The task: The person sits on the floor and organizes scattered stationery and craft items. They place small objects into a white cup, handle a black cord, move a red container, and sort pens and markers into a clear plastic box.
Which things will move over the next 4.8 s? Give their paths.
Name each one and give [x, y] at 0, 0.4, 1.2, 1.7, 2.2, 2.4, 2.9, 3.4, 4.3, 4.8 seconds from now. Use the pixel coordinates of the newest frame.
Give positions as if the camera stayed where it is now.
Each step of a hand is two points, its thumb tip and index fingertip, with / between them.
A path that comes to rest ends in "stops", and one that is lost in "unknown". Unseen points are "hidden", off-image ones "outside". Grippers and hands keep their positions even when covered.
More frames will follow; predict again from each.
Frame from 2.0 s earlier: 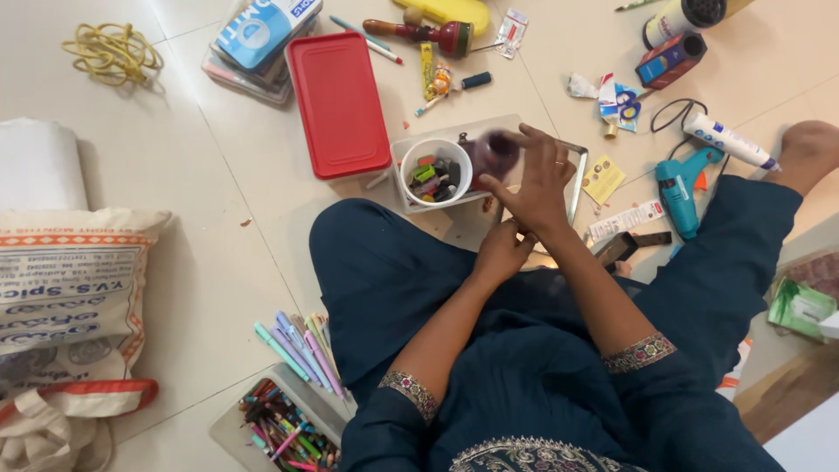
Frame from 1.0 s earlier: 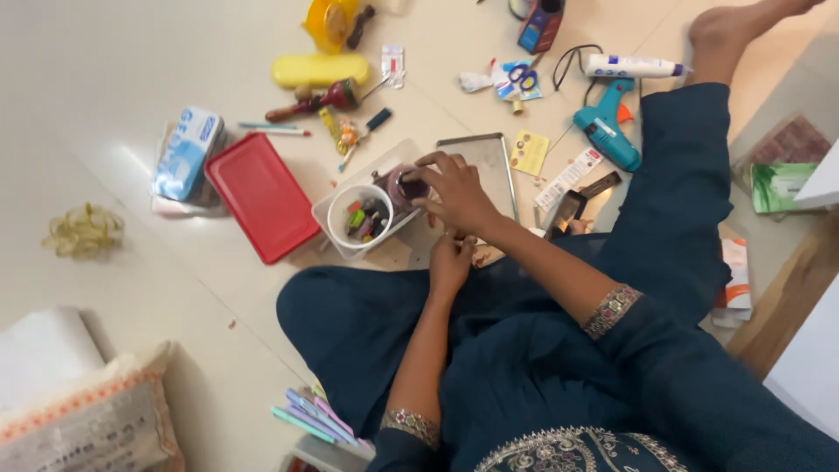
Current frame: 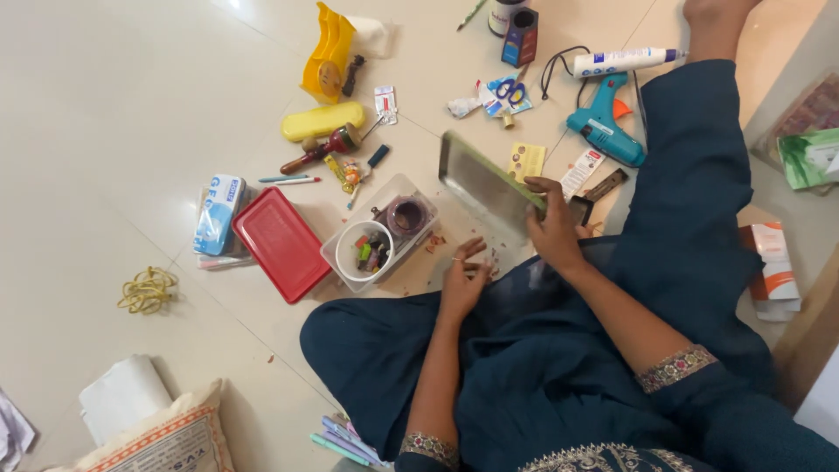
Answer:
rectangular metal tin tray: [488, 187] [500, 186] [478, 167] [373, 205] [270, 249] stops
clear plastic tub: [380, 232] [380, 232] [380, 232] [380, 232] [380, 232] [380, 232] [380, 232] [380, 232] [383, 226] [400, 220]
left hand: [489, 264]/[480, 239] [483, 262]/[479, 243] [490, 269]/[468, 237] [347, 272]/[342, 263] [263, 302]/[254, 295] [252, 299]/[253, 289] [282, 292]/[242, 311] [388, 267]/[387, 257] [379, 274]/[377, 274] [326, 287]/[320, 281]
right hand: [530, 209]/[532, 181] [533, 212]/[507, 205] [528, 200]/[538, 172] [480, 228]/[470, 213] [480, 248]/[470, 241] [480, 253]/[471, 246] [478, 251]/[469, 245] [496, 245]/[480, 238] [447, 246]/[433, 232] [445, 226]/[436, 217]

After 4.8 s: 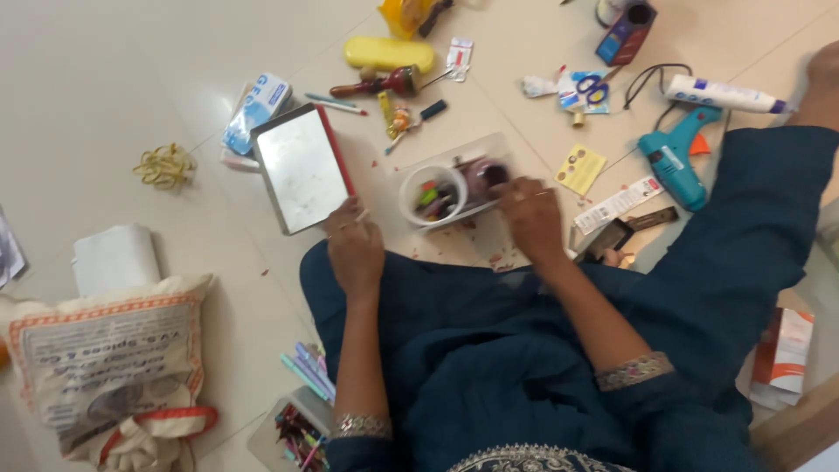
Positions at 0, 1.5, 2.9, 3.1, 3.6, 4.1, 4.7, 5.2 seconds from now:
rectangular metal tin tray: [302, 169] [302, 169] [312, 168] [317, 173] [310, 175] [275, 171] [244, 228] [225, 291]
red-lidded container: [334, 155] [334, 155] [345, 156] [309, 133] [313, 133] [316, 168] [289, 223] [278, 275]
clear plastic tub: [456, 182] [569, 172] stops
small white marker: [361, 214] [455, 207] [500, 253] [499, 253] [496, 255] [500, 255] [504, 252] [491, 254]
left hand: [367, 222]/[363, 214] [445, 203]/[447, 196] [356, 197]/[374, 194] [364, 202]/[373, 195] [344, 205]/[362, 200] [283, 208]/[297, 199] [247, 277]/[255, 277] [219, 278]/[182, 285]
right hand: [503, 202]/[498, 190] [550, 220]/[554, 211] [494, 256]/[501, 249] [493, 257]/[498, 250] [491, 260]/[494, 252] [493, 261]/[496, 253] [497, 259]/[496, 249] [490, 261]/[488, 253]

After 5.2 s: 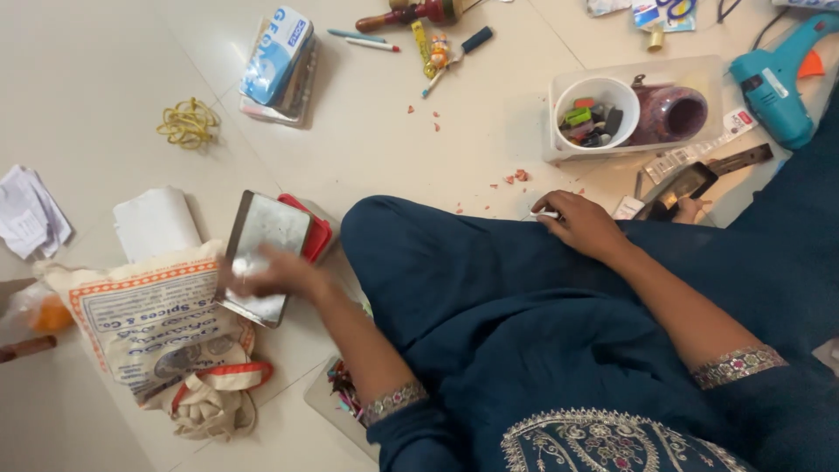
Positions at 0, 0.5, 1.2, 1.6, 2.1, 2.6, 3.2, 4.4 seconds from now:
blue and white geometry box: [275, 55] [275, 55] [286, 50] [373, 88] [477, 143] [474, 130] [416, 123] [349, 143]
clear pack of brush pens: [275, 102] [269, 84] [280, 90] [368, 132] [471, 164] stops
clear hinged marker case: [296, 79] [296, 79] [301, 75] [371, 116] [470, 166] [475, 154] [421, 139] [362, 140]
small white marker: [544, 214] [531, 218] [531, 215] [532, 206] [571, 194] [546, 202] [552, 206] [545, 211]
left hand: [256, 249]/[220, 259] [336, 105]/[293, 104] [367, 100]/[317, 86] [464, 140]/[424, 112] [550, 194]/[553, 185] [504, 151]/[438, 132] [427, 136]/[376, 128] [377, 156]/[355, 170]
right hand: [543, 222]/[541, 212] [532, 224]/[524, 214] [523, 215]/[520, 207] [525, 207]/[522, 196] [563, 195]/[564, 174] [549, 212]/[538, 195] [552, 205]/[549, 193] [532, 216]/[531, 209]

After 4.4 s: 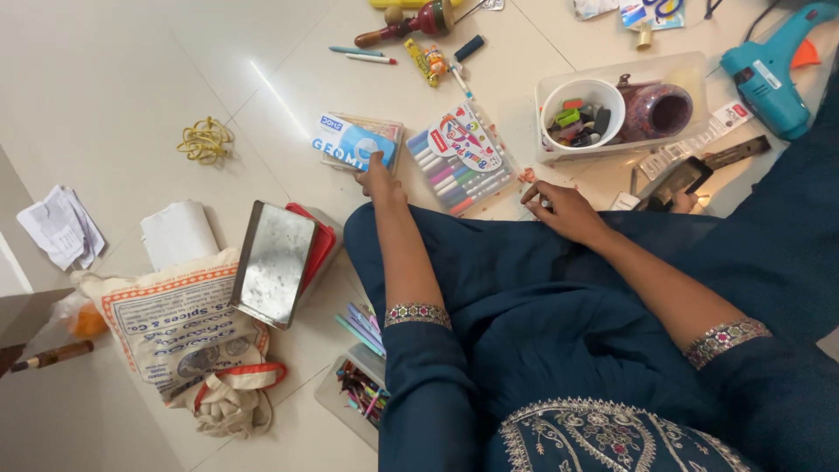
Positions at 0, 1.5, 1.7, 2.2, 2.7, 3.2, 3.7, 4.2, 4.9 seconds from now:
blue and white geometry box: [353, 142] [355, 137] [356, 136] [351, 130] [353, 133] [433, 118] [492, 150] stops
clear hinged marker case: [366, 139] [369, 136] [369, 135] [369, 131] [369, 131] [369, 131] [369, 131] [368, 131] [461, 121]
small white marker: [543, 201] [549, 193] [549, 194] [541, 194] [541, 197] [540, 198] [540, 200] [541, 203] [581, 188]
left hand: [381, 154]/[360, 169] [364, 136]/[356, 158] [378, 134]/[351, 165] [368, 143]/[359, 143] [357, 151]/[353, 149] [415, 135]/[409, 127] [407, 138]/[384, 138] [383, 145]/[373, 171] [434, 154]/[420, 138]
right hand: [530, 206]/[529, 200] [539, 193]/[535, 161] [540, 192]/[536, 163] [538, 192]/[534, 163] [539, 192]/[532, 164] [536, 190]/[529, 163] [535, 192]/[528, 164] [537, 195]/[529, 167] [553, 174]/[546, 157]

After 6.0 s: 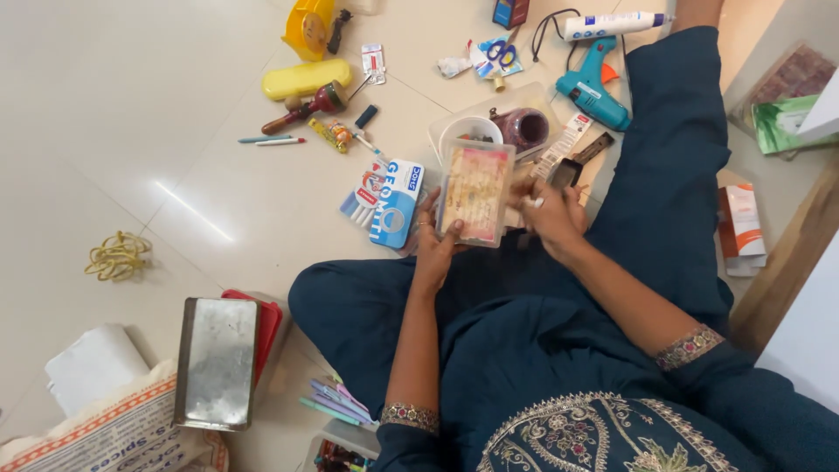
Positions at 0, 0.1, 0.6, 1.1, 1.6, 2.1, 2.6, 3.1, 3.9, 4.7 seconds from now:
clear hinged marker case: [475, 194] [480, 197] [485, 199] [494, 207] [500, 230] [497, 238] [494, 237] [498, 219] [483, 208] [481, 208]
small white marker: [535, 202] [549, 186] [544, 208] [569, 197] [522, 194] [487, 221] [544, 201] [555, 193] [537, 203] [527, 216]
left hand: [461, 222]/[436, 189] [465, 224]/[443, 192] [467, 227]/[450, 189] [473, 234]/[459, 197] [455, 222]/[476, 221] [466, 240]/[468, 234] [441, 243]/[447, 246] [458, 241]/[441, 219] [440, 212]/[429, 211] [443, 229]/[431, 197]
right hand: [512, 199]/[514, 190] [521, 179]/[523, 167] [530, 177]/[533, 179] [540, 193]/[548, 187] [517, 193]/[521, 157] [497, 213]/[496, 184] [560, 193]/[546, 154] [573, 182]/[562, 149] [542, 192]/[539, 167] [527, 208]/[526, 204]

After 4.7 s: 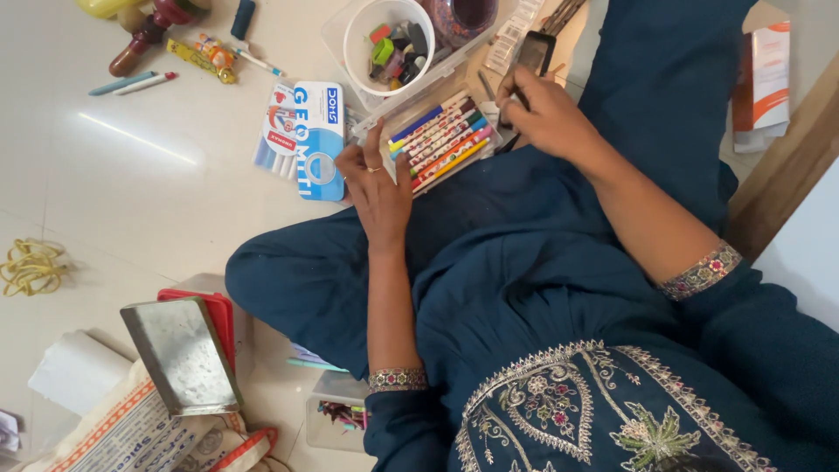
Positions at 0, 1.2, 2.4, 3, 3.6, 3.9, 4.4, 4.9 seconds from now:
clear hinged marker case: [437, 140] [424, 131] [425, 138] [427, 127] [423, 135] [432, 118] [426, 122] [431, 131]
orange marker: [447, 159] [447, 159] [432, 163] [446, 162] [464, 160] [464, 160] [464, 157] [429, 135]
left hand: [403, 156]/[376, 122] [384, 145]/[351, 117] [392, 152]/[362, 114] [425, 160]/[391, 124] [417, 175]/[396, 156] [454, 163]/[446, 133] [449, 163]/[438, 137] [414, 147]/[418, 140]
right hand: [505, 105]/[503, 97] [472, 110]/[486, 102] [471, 142]/[481, 130] [446, 150]/[449, 129] [445, 136]/[440, 109] [466, 119]/[464, 91] [469, 120]/[467, 88] [485, 96]/[463, 71]

